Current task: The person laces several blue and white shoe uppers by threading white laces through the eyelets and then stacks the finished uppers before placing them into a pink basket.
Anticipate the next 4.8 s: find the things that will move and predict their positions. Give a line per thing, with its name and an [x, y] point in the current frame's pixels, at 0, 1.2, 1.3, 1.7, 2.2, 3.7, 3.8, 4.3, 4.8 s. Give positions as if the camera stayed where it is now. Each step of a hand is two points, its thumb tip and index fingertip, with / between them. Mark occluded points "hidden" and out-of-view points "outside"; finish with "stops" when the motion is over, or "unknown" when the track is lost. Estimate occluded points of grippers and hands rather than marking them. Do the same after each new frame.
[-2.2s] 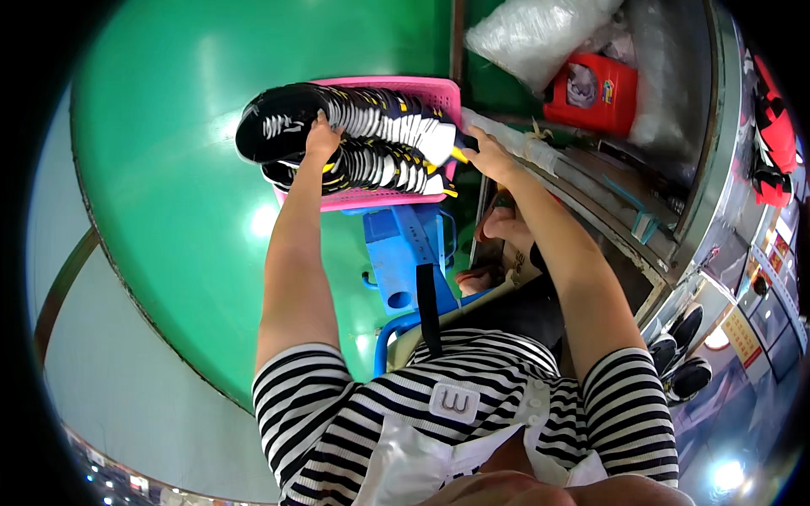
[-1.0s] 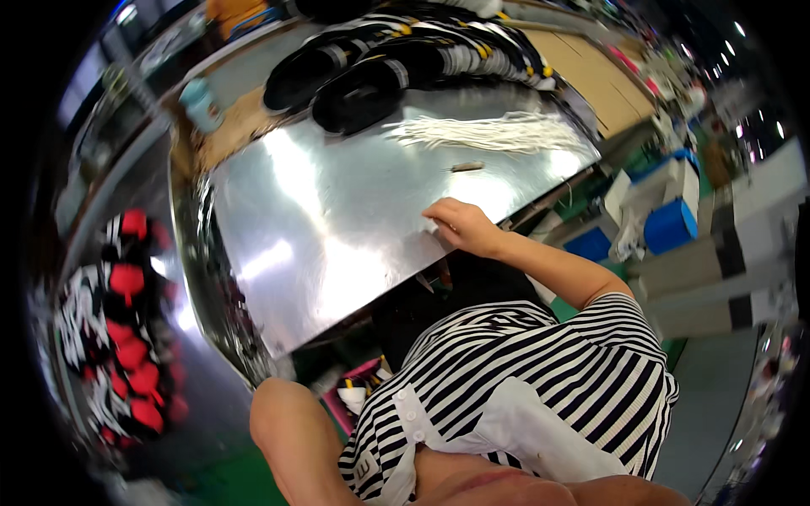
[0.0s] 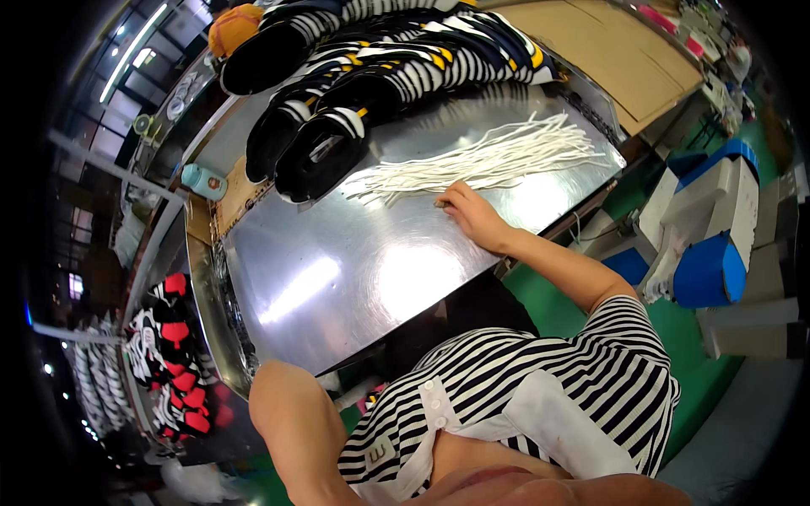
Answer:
navy and white shoe upper: hidden [317, 159] [314, 175] [311, 208] [307, 268] [383, 276] [383, 276] [387, 276] [369, 272]
small stack of shoe uppers: [320, 152] [311, 164] [309, 181] [303, 182] [266, 191] [315, 201] [326, 192] [310, 237] [310, 237]
white shoelace: hidden hidden hidden hidden hidden hidden hidden [514, 324] [412, 255]
small lacing awl: [442, 202] [463, 175] [458, 170] [394, 162] [405, 146] [412, 153] [405, 159] [406, 197] [408, 234]
left hand: [367, 429]/[332, 409] [352, 139]/[344, 134] [349, 147]/[337, 145] [339, 150]/[329, 161] [273, 287]/[291, 254] [280, 197]/[271, 185] [297, 200]/[285, 190] [359, 286]/[348, 283] [371, 240]/[397, 256]
right hand: [448, 214]/[440, 203] [462, 186]/[459, 179] [452, 181]/[449, 177] [398, 168]/[401, 162] [403, 152]/[401, 146] [409, 161]/[411, 158] [402, 167]/[401, 164] [559, 177]/[562, 173] [396, 237]/[396, 240]

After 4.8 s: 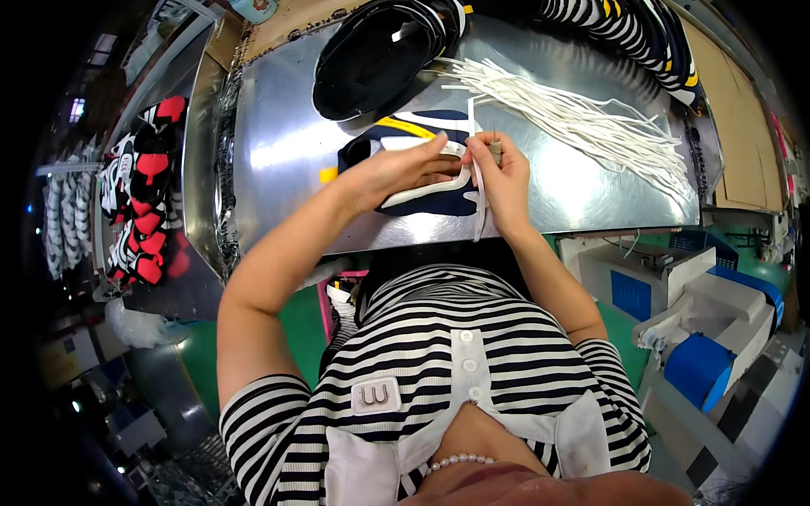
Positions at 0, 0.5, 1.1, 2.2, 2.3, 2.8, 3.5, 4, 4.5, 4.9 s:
navy and white shoe upper: [411, 162] [420, 139] [418, 150] [406, 144] [409, 141] [370, 115] [416, 173] [421, 171] [424, 171] [408, 171]
white shoelace: [477, 171] [464, 174] [455, 195] [446, 198] [448, 187] [442, 167] [444, 177] [460, 164] [461, 158] [435, 154]
small lacing awl: [494, 151] [479, 166] [482, 170] [508, 120] [511, 116] [492, 258] [471, 140] [477, 176] [476, 185] [500, 169]
left hand: [442, 131]/[454, 160] [430, 122]/[459, 135] [438, 151]/[442, 145] [417, 148]/[414, 153] [424, 173]/[420, 154] [365, 122]/[356, 102] [434, 176]/[426, 162] [446, 163]/[426, 163] [444, 167]/[428, 166] [434, 190]/[436, 179]
right hand: [470, 142]/[466, 144] [462, 162]/[458, 164] [471, 171]/[472, 155] [476, 131]/[488, 115] [484, 121]/[491, 111] [483, 264]/[491, 260] [445, 149]/[445, 140] [470, 177]/[472, 163] [464, 185]/[467, 174] [441, 187]/[451, 176]

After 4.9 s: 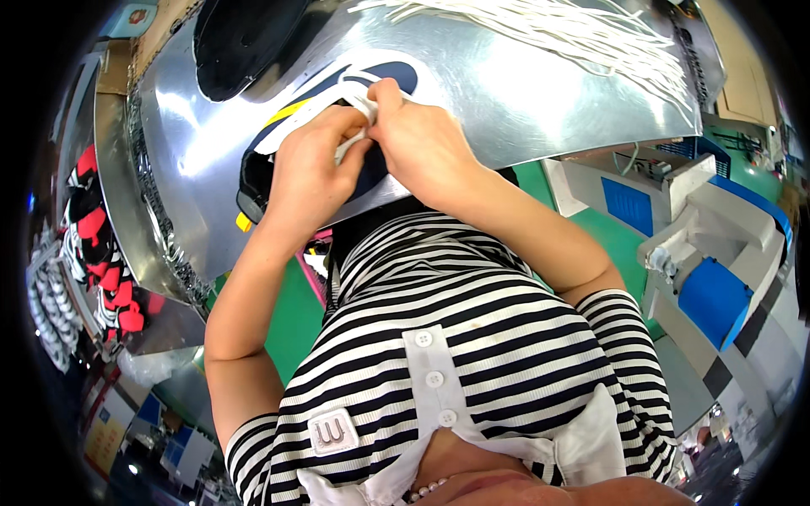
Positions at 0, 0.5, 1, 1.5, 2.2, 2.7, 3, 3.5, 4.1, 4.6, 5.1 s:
navy and white shoe upper: [332, 126] [338, 111] [337, 127] [346, 125] [366, 88] [364, 107] [364, 115] [368, 110] [365, 117] [366, 125] [370, 126]
white shoelace: [357, 96] [392, 208] [407, 207] [414, 205] [415, 183] [423, 120] [418, 128] [414, 132] stops
small lacing awl: [447, 95] [483, 63] [451, 67] [459, 71] [498, 62] [457, 71] [435, 78] [445, 93] [439, 76] hidden hidden
left hand: [366, 143]/[365, 127] [353, 154]/[359, 140] [378, 139]/[382, 147] [338, 119]/[343, 116] [341, 180]/[348, 173] [359, 100]/[352, 93] [387, 73]/[394, 103] [387, 94]/[378, 97] [374, 116]/[383, 129] [390, 120]/[395, 115] [395, 98]/[384, 84]
right hand: [378, 134]/[387, 117] [429, 84]/[447, 53] [402, 85]/[426, 60] [411, 78]/[432, 63] [466, 60]/[487, 45] [417, 83]/[412, 72] [405, 89]/[414, 59] [421, 99]/[427, 80] [422, 80]/[423, 70] [400, 63]/[404, 45] [394, 63]/[401, 49]

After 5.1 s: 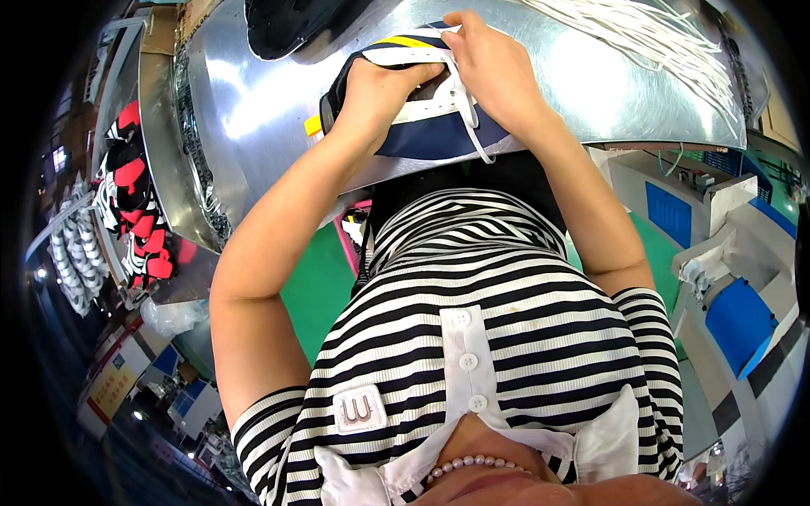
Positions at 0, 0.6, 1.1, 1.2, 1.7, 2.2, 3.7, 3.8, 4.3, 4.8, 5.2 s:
navy and white shoe upper: [418, 95] [430, 94] [420, 99] [421, 95] [420, 83] [409, 99] [409, 113] [412, 107] [413, 95] [415, 65] [406, 55]
white shoelace: [462, 108] [447, 59] [472, 87] [470, 89] [450, 74] [448, 121] [449, 123] [413, 88] [447, 89] [464, 117] [471, 84]
small lacing awl: hidden hidden [492, 37] [486, 85] [456, 99] [450, 98] [450, 89] [466, 83] [526, 69] [491, 209] [502, 114]
left hand: [444, 70]/[434, 56] [260, 113]/[283, 75] [437, 113]/[429, 103] [439, 108]/[424, 94] [444, 112]/[435, 96] [442, 142]/[429, 126] [424, 105]/[408, 72] [422, 102]/[406, 65] [395, 96]/[374, 62] [438, 94]/[426, 74] [434, 96]/[421, 72]
right hand: [445, 36]/[452, 25] [473, 19]/[473, 14] [494, 46]/[488, 30] [487, 98]/[480, 78] [456, 102]/[465, 91] [446, 111]/[439, 98] [448, 96]/[451, 74] [430, 90]/[432, 63] [498, 67]/[512, 63] [490, 203]/[485, 195] [466, 135]/[469, 133]

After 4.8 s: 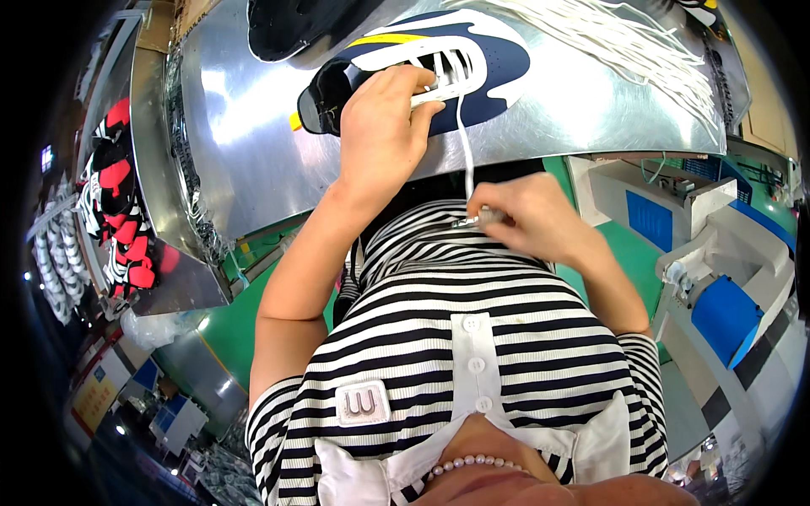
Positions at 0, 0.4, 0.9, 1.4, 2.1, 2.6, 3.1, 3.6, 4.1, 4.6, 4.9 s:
navy and white shoe upper: [420, 73] [418, 62] [405, 85] [407, 87] [405, 99] [401, 98] [387, 100] [395, 111] [395, 111] [398, 104] [405, 108]
white shoelace: [463, 126] [472, 95] [451, 77] [449, 74] [440, 90] [444, 153] [435, 127] [429, 108] stops
small lacing awl: [487, 216] [500, 125] [484, 63] [494, 91] [451, 123] [452, 112] [457, 70] [474, 86] [448, 68] [465, 93] [467, 89]
left hand: [440, 104]/[430, 83] [441, 104]/[432, 80] [426, 106]/[420, 83] [436, 108]/[421, 88] [435, 128]/[422, 113] [424, 140]/[421, 137] [418, 138]/[413, 133] [414, 116]/[382, 69] [414, 95]/[384, 66] [409, 97]/[381, 69] [410, 105]/[398, 74]
right hand: [486, 211]/[482, 203] [465, 144]/[467, 142] [459, 74]/[459, 65] [474, 91]/[482, 72] [448, 119]/[458, 114] [458, 114]/[445, 90] [435, 77]/[430, 59] [439, 94]/[434, 88] [423, 77]/[424, 68] [446, 94]/[455, 85] [434, 108]/[441, 89]

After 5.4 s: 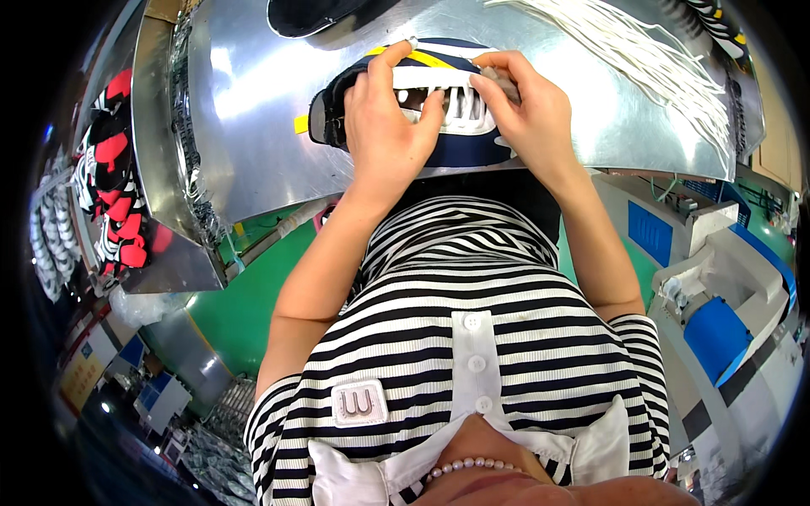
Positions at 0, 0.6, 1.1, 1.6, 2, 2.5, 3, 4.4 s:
navy and white shoe upper: [428, 104] [425, 106] [425, 105] [422, 108] [431, 90] [418, 98] [415, 99] [417, 123]
white shoelace: [462, 105] [450, 104] [453, 101] [444, 111] [454, 93] [448, 100] [443, 96] [451, 114]
small lacing awl: [501, 83] [499, 78] [494, 79] [476, 104] [469, 139] [487, 123] [479, 119] [500, 66]
left hand: [433, 94]/[403, 47] [425, 98]/[404, 54] [428, 90]/[401, 49] [436, 98]/[425, 62] [427, 77]/[408, 48] [422, 132]/[411, 109] [434, 130]/[415, 112] [398, 158]/[389, 133]
right hand: [476, 81]/[482, 67] [473, 71]/[482, 60] [469, 73]/[477, 63] [461, 109]/[452, 94] [449, 152]/[439, 128] [450, 120]/[454, 119] [455, 119]/[466, 108] [487, 66]/[493, 59]

